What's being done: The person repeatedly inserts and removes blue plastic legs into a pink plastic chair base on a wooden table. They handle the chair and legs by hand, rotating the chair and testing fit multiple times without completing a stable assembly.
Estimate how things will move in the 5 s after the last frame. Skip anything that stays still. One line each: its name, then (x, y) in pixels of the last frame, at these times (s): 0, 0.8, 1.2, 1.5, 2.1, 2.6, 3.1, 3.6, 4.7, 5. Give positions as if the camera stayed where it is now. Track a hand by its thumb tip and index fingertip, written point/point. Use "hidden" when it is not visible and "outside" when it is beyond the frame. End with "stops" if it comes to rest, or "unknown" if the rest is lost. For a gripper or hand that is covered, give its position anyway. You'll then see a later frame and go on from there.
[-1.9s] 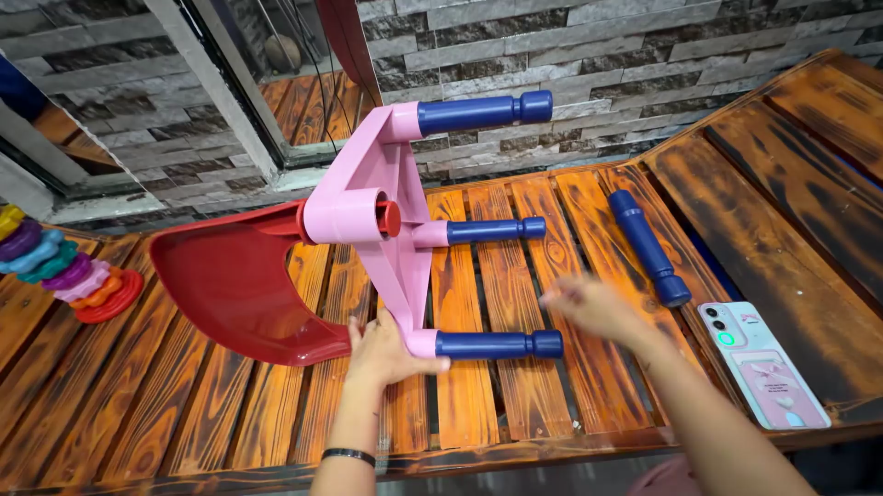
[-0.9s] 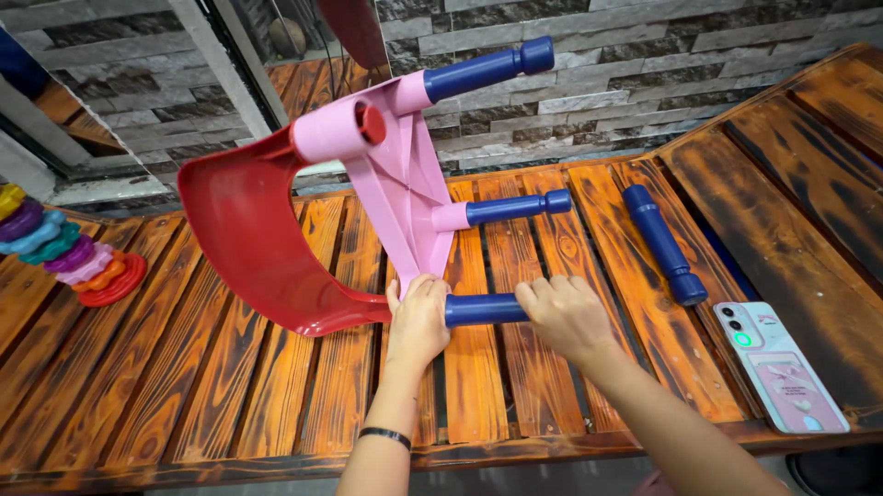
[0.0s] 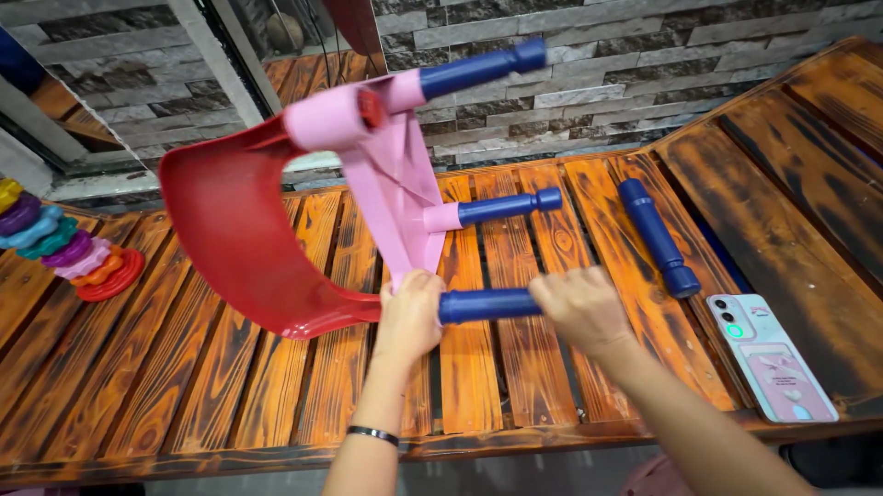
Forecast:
pink chair base with red backrest: (370, 207) (356, 216) (342, 230) (375, 238) (405, 241) (403, 248) (405, 249) (404, 247) stops
blue plastic chair leg: (508, 303) (678, 220) (644, 232) stops
blue plastic chair leg: (508, 207) (501, 199) (495, 213) (522, 239) (589, 253) (583, 258) (587, 260) (581, 272) (591, 282) (616, 254)
blue plastic chair leg: (481, 69) (421, 73) (425, 80) (525, 114) (516, 89) (512, 100) (512, 100) (531, 98) (561, 99) (550, 98)
left hand: (436, 318)/(440, 294) (414, 279)/(380, 267) (406, 304)/(353, 274) (420, 292)/(375, 259) (403, 268)/(362, 227) (397, 271)/(357, 226) stops
right hand: (546, 289)/(543, 284) (695, 253)/(715, 231) (565, 236)/(592, 219) (551, 242)/(566, 234) (617, 221)/(637, 220) (614, 220)/(629, 256) (603, 261)/(616, 253) (609, 265)/(600, 257) (638, 310)/(629, 292) (703, 245)/(684, 225)

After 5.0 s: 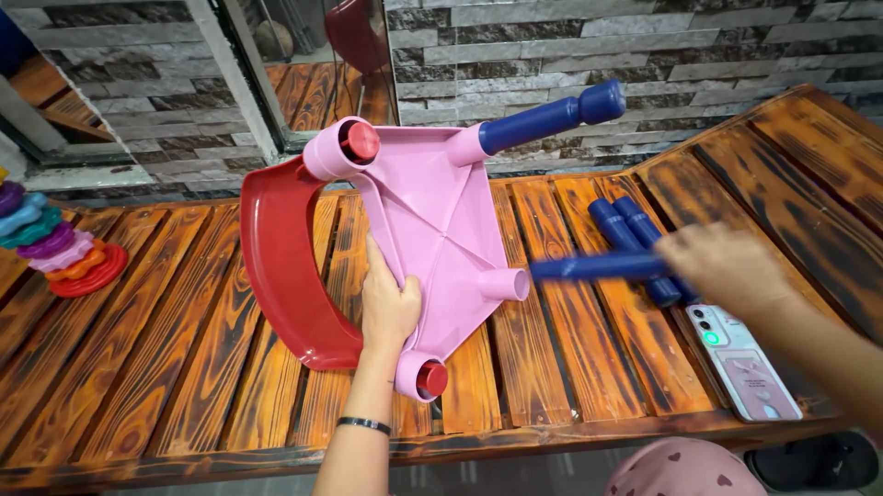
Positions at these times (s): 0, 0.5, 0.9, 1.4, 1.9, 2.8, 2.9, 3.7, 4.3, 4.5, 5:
pink chair base with red backrest: (411, 245) (414, 243) (416, 252) (419, 251) (419, 251) (419, 252) (422, 250) (420, 249) (430, 247) stops
blue plastic chair leg: (610, 266) (696, 240) stops
blue plastic chair leg: (552, 118) (569, 114) (574, 124) (581, 150) (597, 165) (570, 157) (573, 155) (660, 150) (714, 127) (683, 140) (747, 219)
left hand: (406, 278)/(364, 234) (411, 284)/(367, 240) (413, 293)/(375, 246) (413, 268)/(390, 251) (411, 264)/(386, 247) (418, 262)/(381, 240) (418, 263)/(381, 242) (413, 265)/(385, 244) (420, 264)/(392, 244) (418, 258)/(395, 244) (413, 261)/(402, 261)
right hand: (688, 262)/(672, 242) (708, 262)/(730, 246) (669, 73)/(674, 61) (601, 204)/(603, 192) (604, 202)/(627, 185) (626, 150)/(630, 135) (621, 169)/(632, 141) (605, 200)/(638, 193) (653, 198)/(666, 162) (697, 199)/(709, 169) (735, 273)/(756, 247)

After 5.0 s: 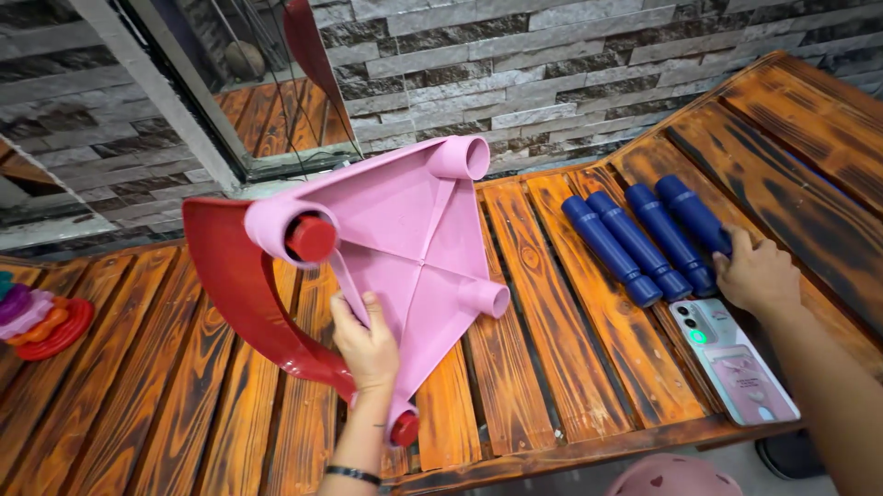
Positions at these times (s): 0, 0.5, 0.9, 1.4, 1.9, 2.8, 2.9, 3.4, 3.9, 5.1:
pink chair base with red backrest: (386, 269) (379, 265) (376, 260) (350, 264) (344, 287) (383, 278) (379, 279) (374, 284) (369, 285) (362, 283)
blue plastic chair leg: (610, 249) (576, 248) (548, 213) (518, 236) (457, 264) (517, 204) (512, 201) (509, 216) (504, 189) (506, 186)
blue plastic chair leg: (697, 220) (640, 285) stops
left hand: (370, 294)/(361, 293) (409, 303)/(364, 281) (384, 292)/(375, 301) (399, 296)/(348, 288) (358, 266)/(316, 201) (447, 267)/(400, 198) (445, 267)/(398, 201) (434, 262)/(398, 210) (449, 263)/(388, 195) (436, 240)/(383, 192)
right hand: (713, 257)/(732, 227) (585, 286)/(609, 269) (567, 248)/(586, 233) (583, 271)/(589, 228) (511, 298)/(509, 239) (543, 186)/(560, 179) (540, 179)/(555, 178) (573, 191)/(582, 192) (562, 158)/(578, 192) (535, 170)/(523, 156)

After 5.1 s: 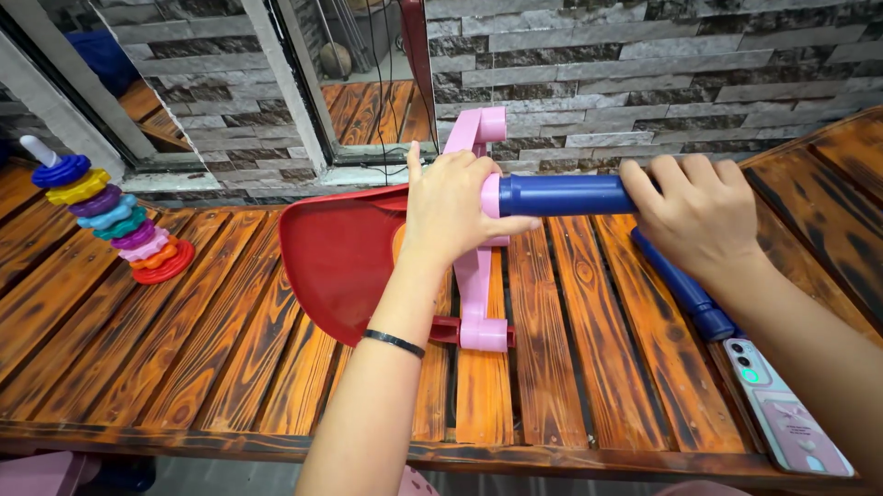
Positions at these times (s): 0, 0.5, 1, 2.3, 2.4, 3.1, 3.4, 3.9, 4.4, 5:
pink chair base with red backrest: (458, 255) (459, 260) (459, 257) (454, 256) (455, 259) (459, 264) (452, 240) (442, 241) (399, 234) (450, 247)
blue plastic chair leg: (600, 194) (603, 209) (595, 193) (594, 203) (593, 204) (587, 200) (586, 194) (586, 194) (341, 102) (423, 114)
blue plastic chair leg: (686, 287) (686, 287) (686, 287) (686, 287) (686, 287) (686, 287) (686, 287) (684, 268) (624, 238) (594, 198)
left hand: (532, 229)/(492, 179) (493, 207)/(496, 184) (477, 207)/(488, 181) (493, 222)/(492, 190) (491, 221)/(492, 190) (490, 215)/(495, 184) (484, 274)/(461, 252) (501, 362)/(459, 316) (491, 305)/(457, 266) (506, 318)/(483, 273)
right hand: (638, 181)/(629, 166) (633, 268)/(633, 242) (554, 183)/(556, 182) (624, 187)/(625, 193) (621, 203)/(621, 192) (616, 232)/(595, 207) (702, 229)/(754, 197) (678, 307)/(722, 296) (655, 256)/(671, 234) (668, 173)/(705, 148)

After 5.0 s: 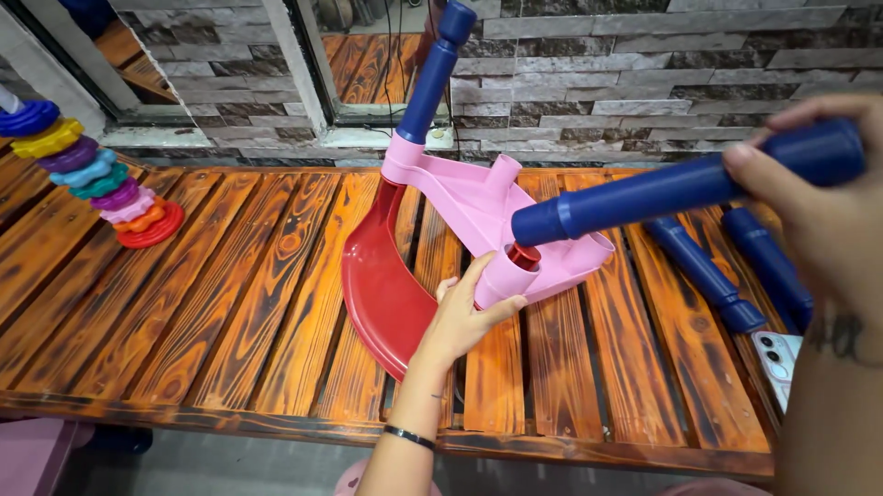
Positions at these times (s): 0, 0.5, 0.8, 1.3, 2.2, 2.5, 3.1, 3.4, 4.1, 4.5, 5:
blue plastic chair leg: (435, 73) (455, 76) (463, 75) (458, 76) (459, 75) (463, 66) (492, 55) (483, 61) (482, 72) (480, 70) (491, 74)
blue plastic chair leg: (683, 186) (689, 193) (629, 197) (568, 199) (550, 209) (557, 201) (457, 173) (432, 174) (412, 181) (411, 182) (419, 181)
blue plastic chair leg: (702, 271) (702, 271) (702, 271) (702, 271) (702, 271) (702, 271) (695, 270) (665, 267) (604, 284) (587, 286) (599, 295)
left hand: (522, 309)/(496, 257) (522, 318)/(507, 260) (514, 329)/(498, 264) (543, 292)/(498, 237) (526, 299)/(489, 246) (505, 285)/(484, 245) (524, 299)/(501, 269) (539, 328)/(498, 301) (539, 330)/(516, 287) (533, 326)/(513, 287) (538, 335)/(521, 296)
right hand: (733, 152)/(785, 123) (738, 136)/(777, 104) (642, 157)/(660, 114) (568, 147)/(571, 144) (542, 179)/(546, 186) (523, 166)/(531, 181) (691, 307)/(718, 268) (691, 260)/(706, 249) (596, 266)/(614, 256) (592, 246)/(612, 253) (644, 235)/(629, 257)

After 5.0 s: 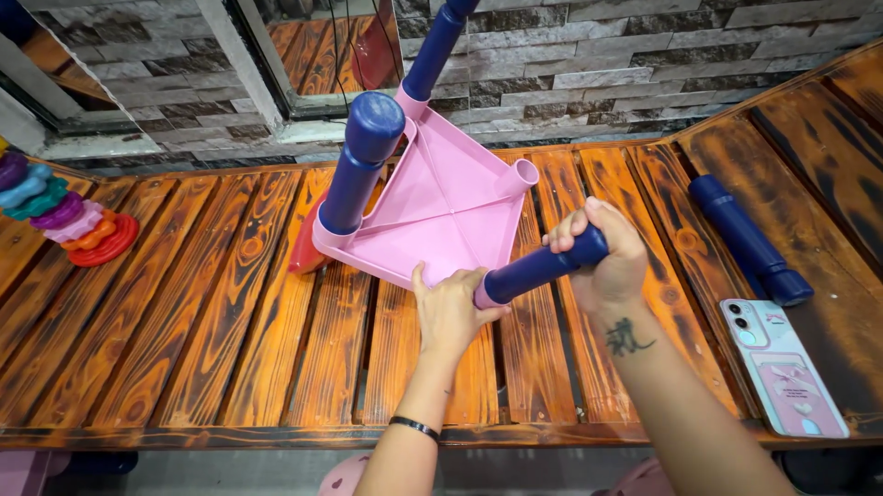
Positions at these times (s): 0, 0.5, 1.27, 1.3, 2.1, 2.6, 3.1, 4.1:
pink chair base with red backrest: (435, 214) (426, 210) (411, 209) (411, 209) (403, 216) (404, 215) (404, 214) (394, 219)
blue plastic chair leg: (437, 45) (458, 37) (442, 33) (442, 33) (429, 45) (431, 45) (435, 46) (376, 44)
blue plastic chair leg: (359, 164) (306, 152) (266, 152) (267, 153) (291, 156) (296, 157) (298, 167) (316, 189)
blue plastic chair leg: (545, 266) (502, 283) (462, 292) (466, 291) (476, 291) (477, 289) (483, 303) (516, 252)
blue plastic chair leg: (749, 240) (749, 240) (622, 195) (616, 198) (541, 170) (537, 162) (537, 170) (510, 122)
left hand: (505, 312)/(486, 274) (479, 308)/(455, 278) (450, 312)/(437, 292) (451, 311)/(439, 292) (452, 318)/(451, 296) (452, 318)/(453, 296) (455, 317)/(454, 299) (491, 302)/(469, 274)
right hand: (596, 201)/(583, 225) (602, 219)/(583, 220) (639, 207)/(654, 184) (629, 204)/(641, 183) (575, 170)/(584, 148) (582, 149)/(582, 143) (594, 170)/(588, 164) (533, 241)/(557, 217)

